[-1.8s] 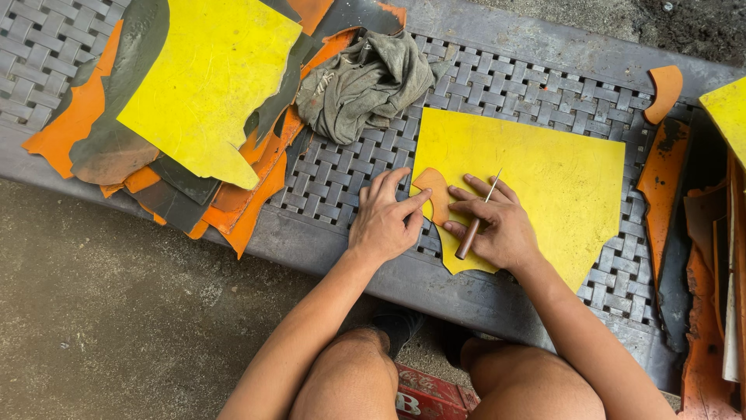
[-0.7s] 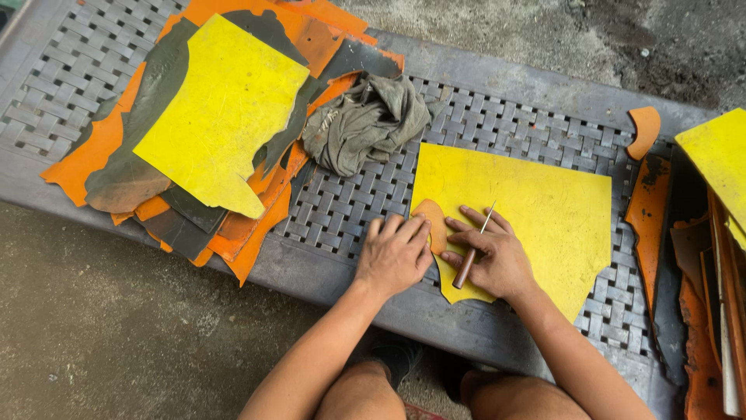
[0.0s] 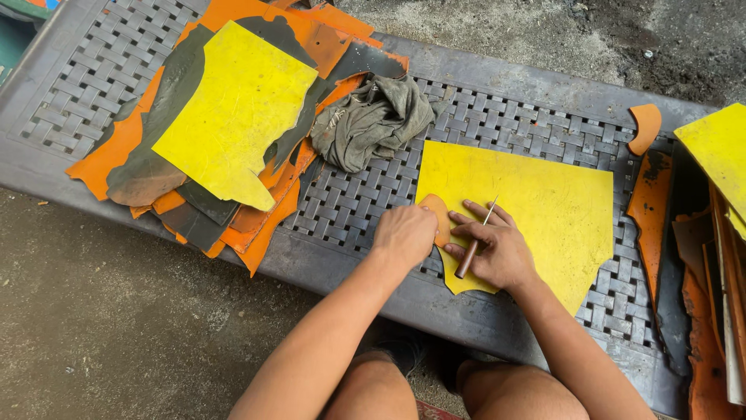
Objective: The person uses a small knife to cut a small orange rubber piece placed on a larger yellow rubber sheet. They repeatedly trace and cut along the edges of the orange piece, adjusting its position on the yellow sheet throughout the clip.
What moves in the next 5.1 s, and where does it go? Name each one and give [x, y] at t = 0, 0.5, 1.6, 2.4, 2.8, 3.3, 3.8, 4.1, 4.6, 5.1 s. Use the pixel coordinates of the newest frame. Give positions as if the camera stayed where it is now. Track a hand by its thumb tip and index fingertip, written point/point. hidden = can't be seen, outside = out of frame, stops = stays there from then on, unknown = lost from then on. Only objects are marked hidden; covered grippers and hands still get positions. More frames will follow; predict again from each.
small orange rubber template: [438, 218] [434, 213] [437, 207] hidden hidden [427, 201] [450, 232] [447, 232] [451, 233] [453, 231]
wooden-handled awl knife: [473, 246] [497, 166] [481, 270] [452, 298] [453, 295] [551, 262] [437, 188] [431, 184] [434, 184] [411, 195]
left hand: [431, 229]/[423, 231] [427, 231]/[426, 236] [433, 232]/[431, 236] [453, 214]/[452, 215] [453, 219]/[452, 220] [458, 226]/[455, 223] [473, 228]/[467, 220] stops
right hand: [446, 251]/[455, 235] [481, 154]/[465, 173] [459, 247]/[466, 260] [434, 279]/[434, 258] [435, 277]/[436, 264] [531, 233]/[517, 224] [415, 203]/[437, 215] [411, 200]/[429, 211] [413, 199]/[427, 210] [397, 209]/[412, 204]

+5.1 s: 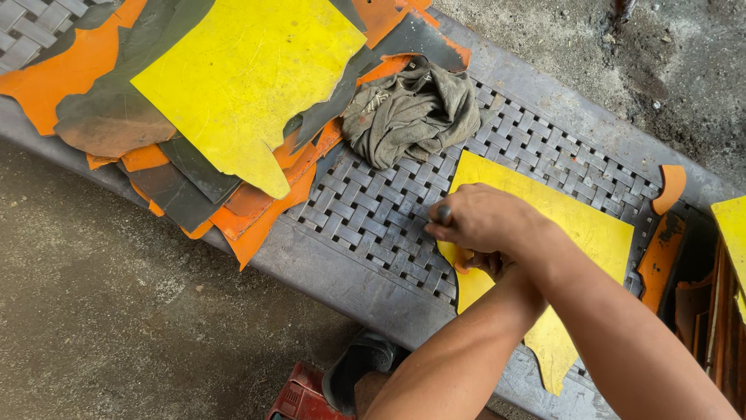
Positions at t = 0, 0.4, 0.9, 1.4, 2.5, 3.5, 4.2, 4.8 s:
small orange rubber template: [464, 258] [462, 241] [463, 240] [459, 237] [457, 285] [492, 258] stops
wooden-handled awl knife: [445, 219] [475, 179] [481, 179] [511, 166] [564, 330] [507, 301] stops
left hand: [493, 259]/[482, 250] [495, 258]/[482, 249] [486, 258]/[471, 250] [482, 261]/[469, 247] [441, 273]/[449, 254] [475, 268]/[484, 242] [474, 266]/[482, 245] unknown
right hand: [427, 231]/[442, 228] [445, 176]/[451, 193] [457, 174]/[461, 197] [495, 174]/[514, 187] [563, 313]/[564, 303] [487, 290]/[496, 268] stops

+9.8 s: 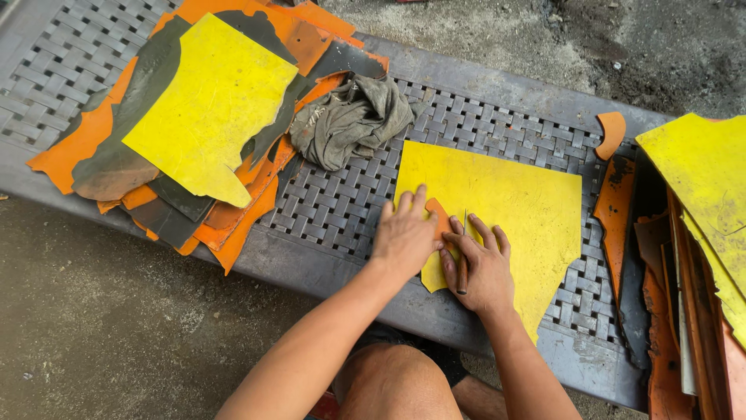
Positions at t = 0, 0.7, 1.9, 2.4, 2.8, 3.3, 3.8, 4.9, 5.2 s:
small orange rubber template: [441, 219] [446, 222] [451, 224] [447, 227] [443, 229] [439, 232] [437, 235] [444, 226] [443, 227]
wooden-handled awl knife: [463, 259] [490, 199] [505, 300] [476, 281] [539, 276] [446, 187] [438, 191] [439, 159] [438, 158]
left hand: [434, 239]/[431, 217] [428, 240]/[428, 234] [438, 228]/[435, 224] [443, 228]/[442, 229] [448, 227]/[448, 230] [478, 240]/[468, 240] [476, 242]/[466, 238] [470, 240]/[456, 229] [471, 241]/[456, 229]
right hand: [444, 254]/[445, 235] [474, 184]/[457, 196] [484, 269]/[465, 269] [453, 256]/[444, 262] [522, 247]/[514, 268] [425, 196]/[435, 207] [420, 205]/[436, 215] [419, 165]/[435, 179] [419, 162]/[434, 177]

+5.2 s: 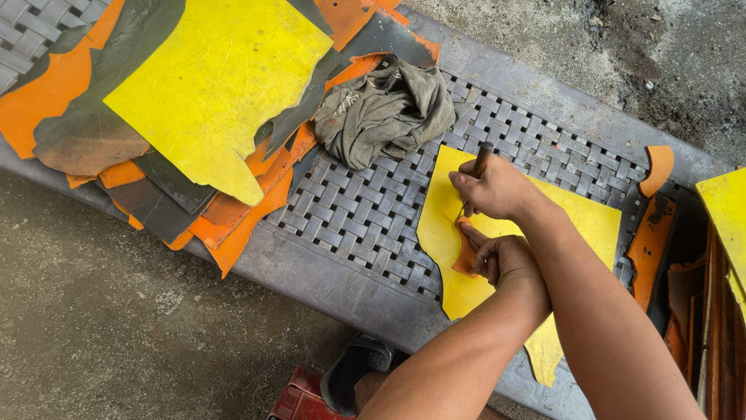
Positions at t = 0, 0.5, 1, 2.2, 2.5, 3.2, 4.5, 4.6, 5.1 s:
small orange rubber template: [466, 249] [463, 233] [443, 293] [481, 285] stops
wooden-handled awl knife: [477, 175] [569, 239] [571, 331] [504, 334] stops
yellow rubber sheet: [515, 231] [515, 231] [556, 289] [530, 292] [528, 287] [517, 281] stops
left hand: [496, 270]/[480, 253] [478, 284]/[466, 274] [437, 314]/[428, 290] [469, 305]/[469, 279] [470, 306]/[470, 280] [469, 305]/[468, 279] [449, 293]/[467, 276] stops
right hand: [455, 176]/[468, 194] [557, 222]/[551, 226] [562, 317]/[572, 310] [473, 327]/[488, 298] [477, 327]/[489, 298] [475, 326]/[488, 295] [472, 326]/[484, 300] stops

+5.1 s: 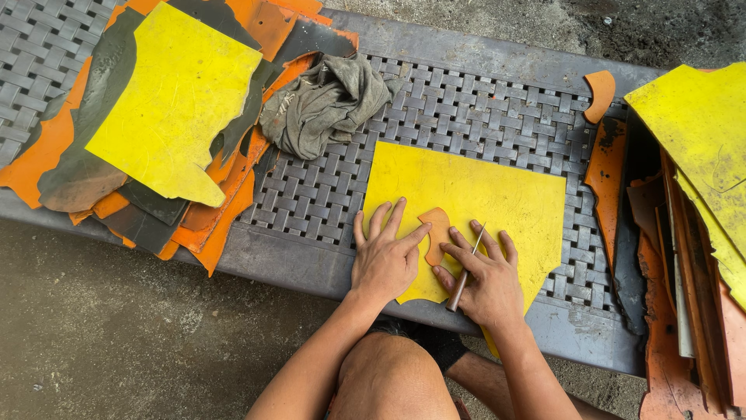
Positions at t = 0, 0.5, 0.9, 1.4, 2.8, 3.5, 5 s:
small orange rubber template: [437, 233] [437, 234] [438, 222] [440, 223] [438, 260] hidden [435, 236]
wooden-handled awl knife: [464, 273] [464, 273] [463, 271] [502, 194] [447, 319] [504, 308] [414, 183]
left hand: [412, 247]/[428, 230] [414, 247]/[429, 231] [435, 255]/[434, 228] [430, 244]/[429, 233] [435, 241]/[437, 239] [452, 240]/[454, 236] [485, 244]/[477, 236]
right hand: [433, 271]/[443, 247] [433, 272]/[442, 247] [434, 272]/[442, 244] [490, 178]/[472, 198] [439, 298]/[438, 282] [493, 281]/[488, 271] [392, 194]/[407, 199]

